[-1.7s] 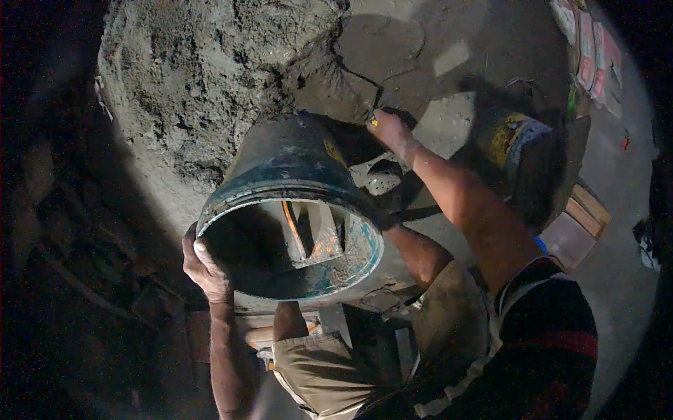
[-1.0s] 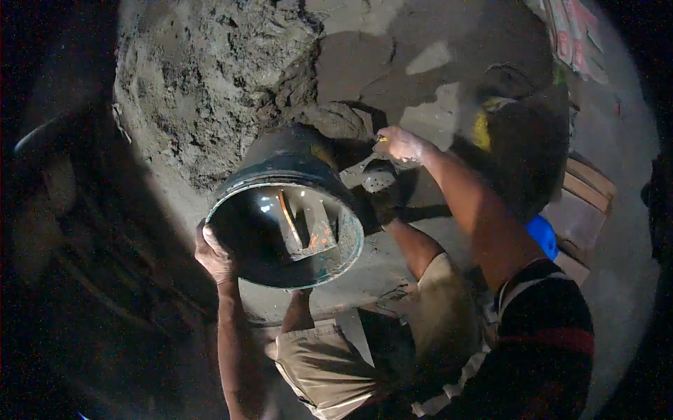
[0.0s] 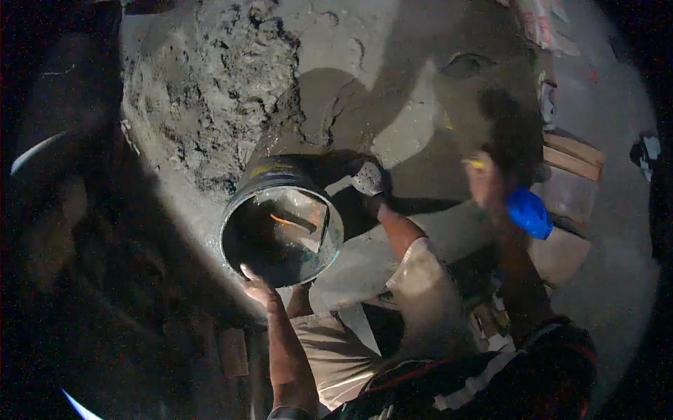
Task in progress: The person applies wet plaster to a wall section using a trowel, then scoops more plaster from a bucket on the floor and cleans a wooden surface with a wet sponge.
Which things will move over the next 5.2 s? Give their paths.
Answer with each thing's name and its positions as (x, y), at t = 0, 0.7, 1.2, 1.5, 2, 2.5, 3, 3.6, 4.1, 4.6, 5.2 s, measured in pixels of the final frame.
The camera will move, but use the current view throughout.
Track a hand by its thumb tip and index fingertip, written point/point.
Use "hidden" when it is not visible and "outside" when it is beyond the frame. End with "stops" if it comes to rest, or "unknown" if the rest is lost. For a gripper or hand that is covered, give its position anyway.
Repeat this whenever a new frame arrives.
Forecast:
pointed trowel with yellow handle: (468, 131) (349, 107) (379, 83) (365, 77) (301, 98) (309, 101) (516, 132) (542, 150) (522, 136) (525, 156) (522, 137)
left hand: (241, 267)/(233, 270) (209, 255)/(214, 252) (205, 259)/(213, 255) (208, 261)/(212, 257) (210, 254)/(218, 250) (212, 254)/(212, 254) (277, 344)/(262, 333) (328, 342)/(313, 327) (399, 321)/(384, 315) (473, 164)/(454, 156) (473, 171)/(451, 157)
right hand: (455, 166)/(460, 156) (356, 142)/(361, 142) (382, 116)/(382, 115) (359, 108)/(362, 109) (297, 125)/(303, 133) (324, 132)/(320, 147) (508, 167)/(511, 164) (540, 179)/(539, 174) (532, 162)/(528, 163) (523, 177)/(520, 174) (531, 177)/(532, 162)

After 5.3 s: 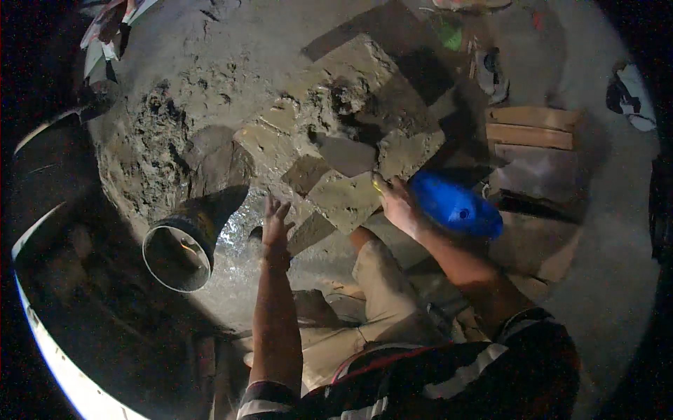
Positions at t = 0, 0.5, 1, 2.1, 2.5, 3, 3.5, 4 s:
pointed trowel with yellow handle: (352, 157) (382, 143) (359, 157) (398, 164) (368, 150) (392, 186) (319, 141) (365, 154)
left hand: (286, 207)/(275, 196) (240, 319)/(226, 310) (259, 316)/(244, 303) (264, 339)/(259, 332) (258, 341)/(252, 331) (269, 330)/(261, 321) (258, 343)/(249, 335) (258, 335)/(251, 324)
right hand: (386, 198)/(380, 180) (395, 169)/(398, 168) (383, 186)/(387, 184) (416, 196)/(420, 198) (389, 165)/(386, 177) (378, 216)/(384, 207) (319, 159)/(318, 169) (376, 190)/(370, 194)

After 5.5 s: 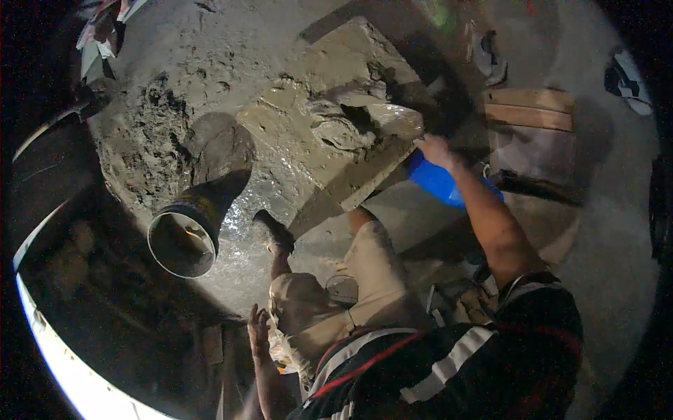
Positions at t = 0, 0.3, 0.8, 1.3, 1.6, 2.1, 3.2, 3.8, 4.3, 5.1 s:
pointed trowel with yellow handle: (399, 122) (370, 136) (421, 129) (391, 123) (404, 66) (369, 132) (396, 139) (370, 123) (340, 61) (375, 121)
left hand: (264, 316)/(257, 307) (269, 314)/(261, 303) (266, 314)/(262, 306) (259, 310)/(255, 305) (263, 300)/(256, 292) (264, 301)/(256, 293) (262, 297)/(255, 288) (267, 307)/(259, 298) (263, 308)/(257, 299) (262, 299)/(255, 292)
right hand: (415, 144)/(419, 142) (398, 156)/(404, 157) (430, 160)/(431, 167) (409, 142)/(417, 141) (410, 95)/(419, 99) (399, 153)/(409, 151) (411, 162)/(420, 165) (383, 154)/(391, 157) (360, 87)/(370, 82) (397, 142)/(401, 148)

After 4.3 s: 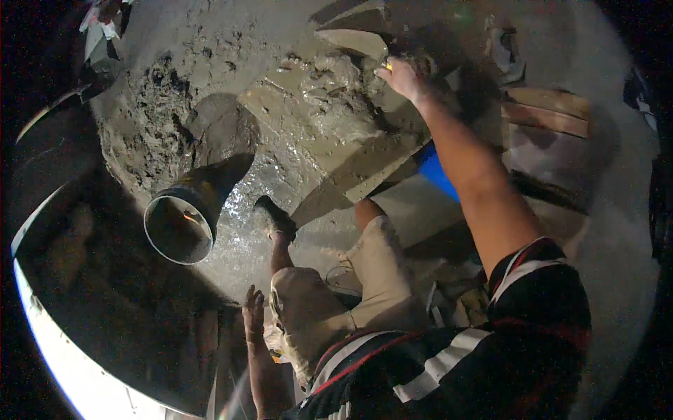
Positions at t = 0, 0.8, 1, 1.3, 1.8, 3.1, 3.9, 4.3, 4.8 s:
pointed trowel with yellow handle: (357, 43) (392, 109) (430, 106) (453, 73) (399, 106) hidden hidden hidden hidden
left hand: (259, 296)/(253, 287) (258, 287)/(252, 279) (263, 296)/(257, 287) (262, 287)/(256, 277) (284, 305)/(280, 299) (242, 368)/(244, 361) (232, 358)/(237, 353) (237, 359)/(241, 356) (175, 305)/(173, 297)
right hand: (378, 71)/(389, 67) (413, 134)/(417, 140) (439, 136)/(444, 138) (444, 103)/(448, 110) (428, 134)/(429, 123) (168, 253)/(175, 248) (128, 277)/(134, 267) (190, 198)/(198, 188) (203, 196)/(199, 189)

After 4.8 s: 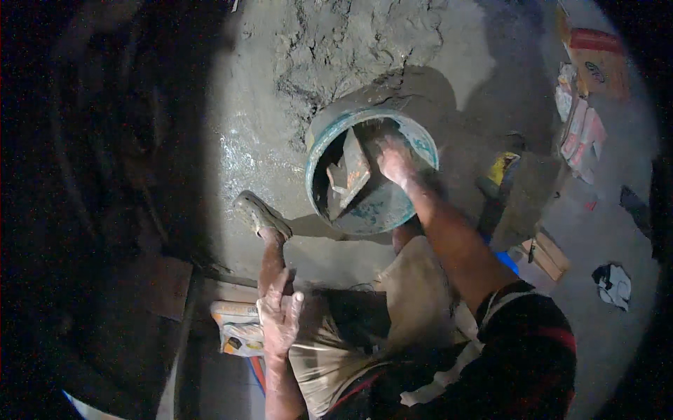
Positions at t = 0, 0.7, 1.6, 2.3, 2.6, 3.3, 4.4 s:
green plastic bucket: (371, 168) (373, 165) (359, 176) stops
rectangular float with orange handle: (348, 173) (369, 178) (375, 154) stops
left hand: (297, 296)/(281, 275) (246, 312)/(235, 299) (207, 348)/(192, 332) outside outside (204, 380)/(207, 377) unknown
right hand: (378, 152)/(377, 140) (351, 186)/(353, 178) (408, 194)/(411, 177) unknown

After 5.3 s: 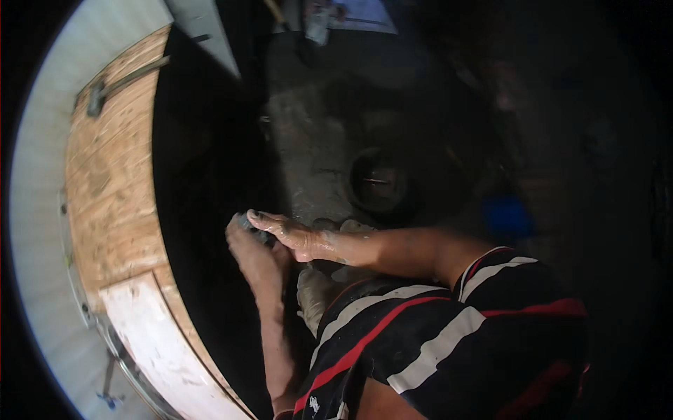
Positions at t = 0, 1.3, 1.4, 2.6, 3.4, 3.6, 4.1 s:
blue sponge rag: (252, 226) (364, 180) (383, 179) (138, 384) (133, 334) (137, 323) (109, 337)
left hand: (274, 238)/(240, 219) (341, 357)/(334, 361) (348, 350)/(340, 353) (350, 358)/(348, 358) (347, 347)/(346, 349) (348, 338)/(345, 340) (307, 361)/(302, 357)
right hand: (248, 217)/(248, 225) (357, 173)/(354, 172) (379, 164)/(374, 170) (115, 374)/(121, 369) (143, 329)/(127, 319) (157, 314)/(137, 313) (110, 329)/(112, 326)

